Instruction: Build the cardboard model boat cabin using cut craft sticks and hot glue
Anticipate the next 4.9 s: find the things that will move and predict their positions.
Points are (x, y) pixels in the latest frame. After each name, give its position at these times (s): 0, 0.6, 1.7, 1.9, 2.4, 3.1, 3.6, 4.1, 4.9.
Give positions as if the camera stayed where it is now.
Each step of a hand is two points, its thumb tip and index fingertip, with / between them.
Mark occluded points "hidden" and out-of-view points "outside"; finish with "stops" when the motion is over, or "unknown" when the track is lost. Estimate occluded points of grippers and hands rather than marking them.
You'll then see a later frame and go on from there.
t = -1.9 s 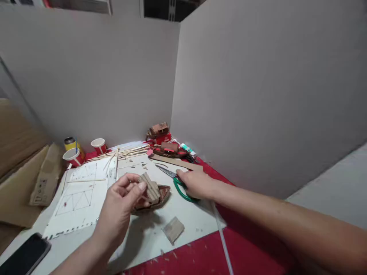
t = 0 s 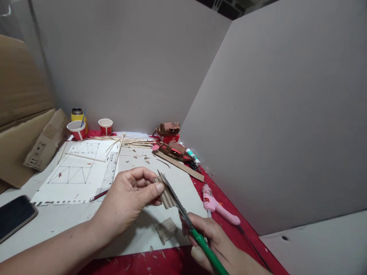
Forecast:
scissors with green and orange handles: (189, 225) (197, 243) (189, 227) (190, 224) (190, 225) (190, 229) (185, 229) stops
small ribbed cardboard piece: (167, 194) (176, 209) (170, 190) (171, 192) (168, 192) (167, 193) (165, 193) (168, 193) (177, 207)
left hand: (169, 184)/(161, 186) (178, 198)/(168, 199) (173, 188)/(157, 182) (173, 189)/(156, 183) (164, 186)/(152, 181) (164, 187)/(152, 179) (162, 187)/(153, 181) (167, 187)/(155, 181) (180, 197)/(163, 190)
right hand: (186, 249)/(182, 239) (192, 266)/(187, 258) (190, 255)/(197, 242) (190, 248)/(196, 231) (193, 254)/(198, 236) (195, 262)/(204, 248) (190, 252)/(195, 244) (191, 249)/(193, 243) (192, 247)/(199, 246)

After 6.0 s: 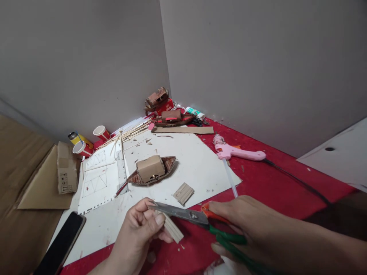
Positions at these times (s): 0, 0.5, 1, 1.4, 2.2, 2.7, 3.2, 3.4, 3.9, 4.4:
scissors with green and orange handles: (202, 218) (207, 216) (213, 230) (212, 235) (175, 225) (195, 216) (199, 217) (187, 235) (159, 225) (153, 224)
small ribbed cardboard piece: (171, 228) (170, 241) (172, 247) (179, 250) (141, 220) (128, 201) (123, 199) (125, 191) (126, 182) (139, 183)
left hand: (163, 214)/(160, 215) (163, 226)/(159, 227) (165, 238)/(158, 230) (172, 243)/(163, 238) (137, 216)/(130, 210) (125, 207)/(122, 193) (119, 206)/(113, 192) (122, 197)/(115, 185) (123, 189)/(117, 181) (135, 187)/(127, 181)
right hand: (218, 241)/(223, 234) (217, 240)/(231, 238) (228, 264)/(231, 246) (225, 262)/(238, 252) (191, 235)/(191, 225) (209, 232)/(204, 220) (210, 244)/(207, 233) (209, 255)/(203, 234) (176, 247)/(176, 224) (239, 160)/(231, 145)

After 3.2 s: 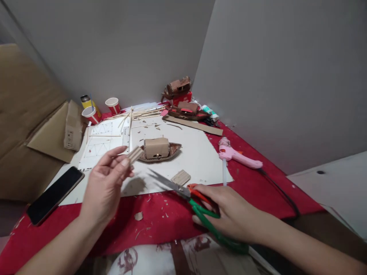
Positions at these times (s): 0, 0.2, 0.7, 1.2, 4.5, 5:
scissors with green and orange handles: (188, 194) (174, 205) (152, 192) (146, 190) stops
small ribbed cardboard piece: (134, 157) (136, 152) (136, 147) (146, 152) (161, 152) (160, 151)
pink hot glue gun: (235, 155) (235, 155) (235, 155) (230, 153) hidden (198, 159)
left hand: (131, 160)/(125, 150) (133, 156)/(126, 146) (133, 151)/(127, 143) (143, 153)/(135, 148) (158, 151)/(151, 155) (157, 148)/(146, 153)
right hand: (194, 212)/(193, 205) (190, 220)/(188, 206) (164, 209)/(168, 194) (238, 160)/(235, 146) unknown

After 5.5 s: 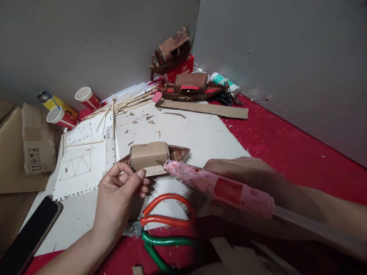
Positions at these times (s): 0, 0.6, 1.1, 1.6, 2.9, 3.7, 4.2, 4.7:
small ribbed cardboard piece: (154, 171) (152, 171) (151, 172) (138, 192) (138, 190) (140, 189) (133, 183) (142, 180)
pink hot glue gun: (218, 187) (212, 188) (212, 189) (198, 199) (200, 191) (210, 195) hidden hidden
left hand: (146, 170)/(133, 177) (145, 168)/(132, 173) (143, 169)/(132, 175) (129, 185)/(122, 189) (131, 182)/(127, 187) (131, 181)/(129, 185) (125, 182)/(122, 185) (130, 177)/(123, 179)
right hand: (200, 203)/(206, 198) (198, 203)/(196, 197) (193, 200)/(204, 200) (191, 208)/(201, 206) (190, 199)/(191, 198) (203, 204)/(187, 195) unknown

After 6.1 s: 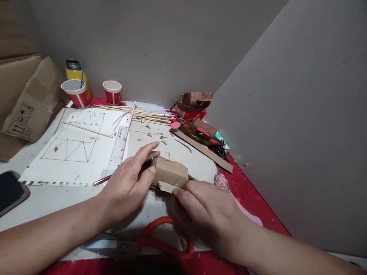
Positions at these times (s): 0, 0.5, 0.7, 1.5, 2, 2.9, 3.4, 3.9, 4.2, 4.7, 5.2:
small ribbed cardboard piece: (167, 188) (166, 187) (166, 186) (170, 188) (171, 187) (170, 184) (170, 184) (170, 184) (174, 184) (173, 184) (170, 183)
left hand: (153, 166)/(159, 143) (154, 169)/(158, 144) (154, 170)/(158, 144) (156, 172)/(159, 145) (160, 175)/(159, 146) (158, 178)/(162, 150) (158, 177)/(162, 151) (159, 178)/(162, 151) (161, 178)/(161, 149) (148, 149)/(142, 133) (157, 166)/(160, 152)
right hand: (182, 197)/(180, 209) (185, 195)/(180, 210) (188, 194)/(181, 210) (189, 206)/(184, 200) (187, 198)/(182, 195) (190, 196)/(182, 200) (190, 195)/(182, 199) (191, 193)/(183, 198) (193, 198)/(187, 196) (217, 188)/(213, 192) (193, 197)/(185, 190)

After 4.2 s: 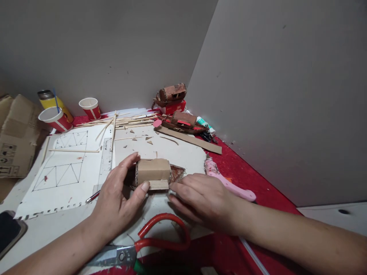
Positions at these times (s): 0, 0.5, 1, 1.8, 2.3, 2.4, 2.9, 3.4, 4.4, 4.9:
thin wooden craft stick: (74, 150) (74, 150) (74, 150) (74, 150) (74, 150) (74, 150) (74, 150) (74, 150) (78, 152) (82, 152)
left hand: (144, 182)/(138, 156) (122, 160)/(118, 145) (137, 173)/(140, 158) (138, 175)/(142, 159) (137, 176)/(137, 153) (137, 177)/(136, 151) (142, 195)/(152, 190) (140, 193)/(153, 188) (118, 156)/(113, 159) (115, 155)/(112, 155)
right hand: (175, 194)/(171, 192) (196, 178)/(194, 182) (174, 192)/(168, 188) (173, 192)/(163, 188) (178, 193)/(170, 187) (183, 192)/(176, 185) (178, 185)/(173, 182) (173, 187)/(164, 160) (171, 184)/(158, 148) (165, 188)/(154, 145)

